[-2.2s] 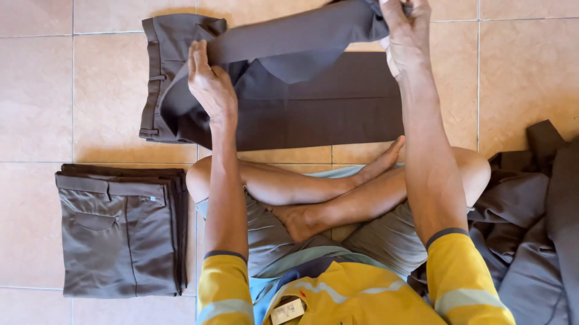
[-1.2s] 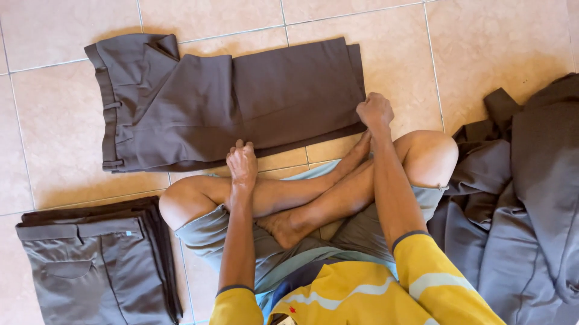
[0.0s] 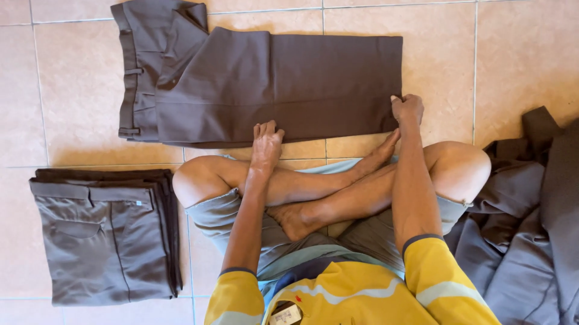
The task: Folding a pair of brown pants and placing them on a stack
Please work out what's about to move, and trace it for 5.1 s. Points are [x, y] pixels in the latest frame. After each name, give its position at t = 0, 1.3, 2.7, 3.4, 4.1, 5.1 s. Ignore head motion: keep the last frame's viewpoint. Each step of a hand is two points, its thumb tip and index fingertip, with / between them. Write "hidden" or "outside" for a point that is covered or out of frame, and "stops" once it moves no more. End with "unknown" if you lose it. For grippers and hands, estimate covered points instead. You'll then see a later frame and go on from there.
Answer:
brown pants: [261, 83] [261, 79] [268, 73] [244, 72] [260, 77] [303, 91]
left hand: [279, 142]/[281, 134] [294, 147]/[294, 132] [327, 128]/[324, 120] [258, 111]/[252, 109] [268, 116]/[264, 113] [308, 136]/[303, 124]
right hand: [393, 100]/[398, 103] [391, 92]/[412, 87] [389, 99]/[401, 94] [369, 91]/[371, 94] [382, 95]/[394, 96] [445, 81]/[445, 79]

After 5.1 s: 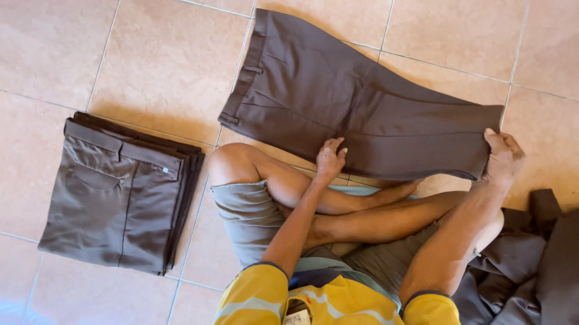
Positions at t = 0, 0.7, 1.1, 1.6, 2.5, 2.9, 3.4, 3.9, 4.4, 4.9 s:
brown pants: [353, 108] [312, 89] [321, 94] [331, 93] [329, 75] [367, 51] [341, 87] [343, 73] [344, 78] [361, 81]
left hand: [343, 151]/[342, 139] [329, 153]/[337, 152] [341, 163]/[340, 162] [290, 115]/[271, 96] [308, 46]/[310, 31] [355, 96]/[373, 76] [298, 135]/[282, 123] [317, 145]/[314, 142] [317, 145]/[314, 142] [304, 126]/[295, 123]
right hand: [491, 132]/[490, 131] [358, 122]/[367, 125] [362, 135]/[378, 134] [330, 134]/[354, 118] [340, 135]/[359, 123] [383, 135]/[379, 134] [337, 145]/[340, 151] [351, 132]/[364, 137] [361, 139]/[368, 138] [370, 127]/[384, 124]

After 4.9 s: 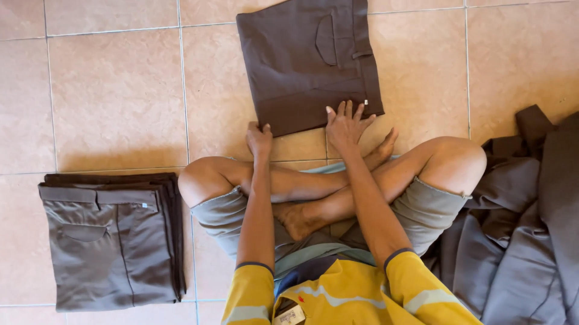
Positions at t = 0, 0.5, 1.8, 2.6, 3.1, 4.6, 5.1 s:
brown pants: [309, 65] [312, 70] [308, 71] [273, 81] [273, 81] [291, 80] [288, 77]
left hand: [269, 125]/[261, 125] [269, 109]/[262, 99] [288, 131]/[259, 118] [272, 110]/[243, 95] [277, 109]/[244, 95] [243, 109]/[232, 108] [265, 107]/[242, 92]
right hand: [331, 108]/[345, 101] [298, 157]/[292, 132] [300, 163]/[295, 143] [327, 115]/[339, 112] [296, 112]/[309, 87] [340, 96]/[354, 96] [318, 95]/[329, 78]

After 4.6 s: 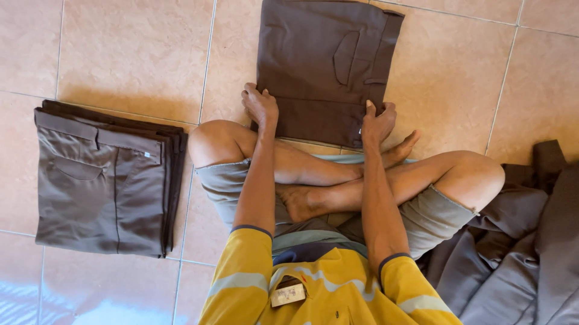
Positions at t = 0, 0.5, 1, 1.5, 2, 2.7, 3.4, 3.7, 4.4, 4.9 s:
brown pants: [324, 72] [322, 70] [319, 73] [322, 72] [325, 74] [328, 74] [230, 87] [59, 155] [97, 178] [95, 176]
left hand: [265, 91]/[254, 87] [291, 94]/[272, 74] [280, 90]/[251, 77] [284, 87]/[253, 75] [279, 91]/[250, 83] [280, 92]/[265, 86] [135, 133]/[129, 121] outside [95, 232]/[97, 242] [106, 223]/[76, 254]
right hand: [369, 101]/[383, 104] [349, 95]/[363, 81] [355, 95]/[383, 94] [353, 86]/[385, 74] [356, 96]/[386, 93] [364, 91]/[381, 90] [262, 47]/[259, 33] [28, 101]/[14, 86] [121, 139]/[104, 125] [112, 136]/[108, 110]

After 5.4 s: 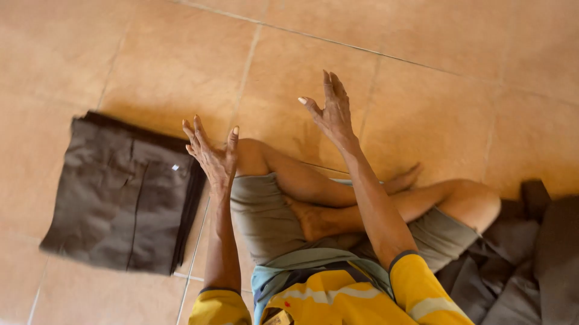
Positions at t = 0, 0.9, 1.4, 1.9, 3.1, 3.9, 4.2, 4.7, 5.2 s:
brown pants: hidden [569, 304] [569, 304] outside [518, 235] [372, 126] [368, 123] [364, 139] [359, 133]
left hand: [239, 131]/[196, 119] outside outside outside/[576, 294] [498, 189]/[514, 194] [342, 178]/[307, 147] [339, 174]/[323, 155] [337, 125]/[317, 101] [369, 147]/[347, 99]
right hand: [301, 101]/[324, 72] [575, 304]/outside outside [523, 321]/outside [517, 191]/[529, 194] [400, 159]/[445, 140] [402, 148]/[410, 147] [357, 206]/[372, 201] [355, 203]/[360, 182]

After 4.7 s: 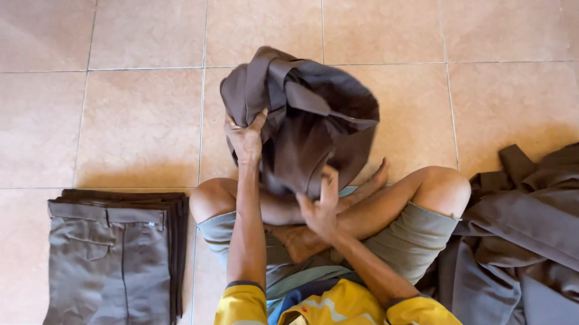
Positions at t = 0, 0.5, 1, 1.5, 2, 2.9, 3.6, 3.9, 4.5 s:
brown pants: [300, 122] [298, 119] [293, 116] [276, 127] [302, 115] [285, 127] [285, 120] [282, 117] [263, 130]
left hand: [269, 115]/[244, 97] [310, 129]/[278, 90] [254, 141]/[261, 138] [295, 142]/[276, 116] [372, 78]/[356, 34] [292, 164]/[272, 157] [334, 148]/[329, 111] [332, 146]/[338, 127] [232, 130]/[230, 132]
right hand: [295, 184]/[307, 176] [302, 183]/[306, 163] [334, 161]/[330, 153] [301, 193]/[300, 191] [293, 199]/[292, 190] [347, 142]/[368, 142] [339, 145]/[339, 139] [336, 149]/[333, 145] [332, 188]/[333, 174]

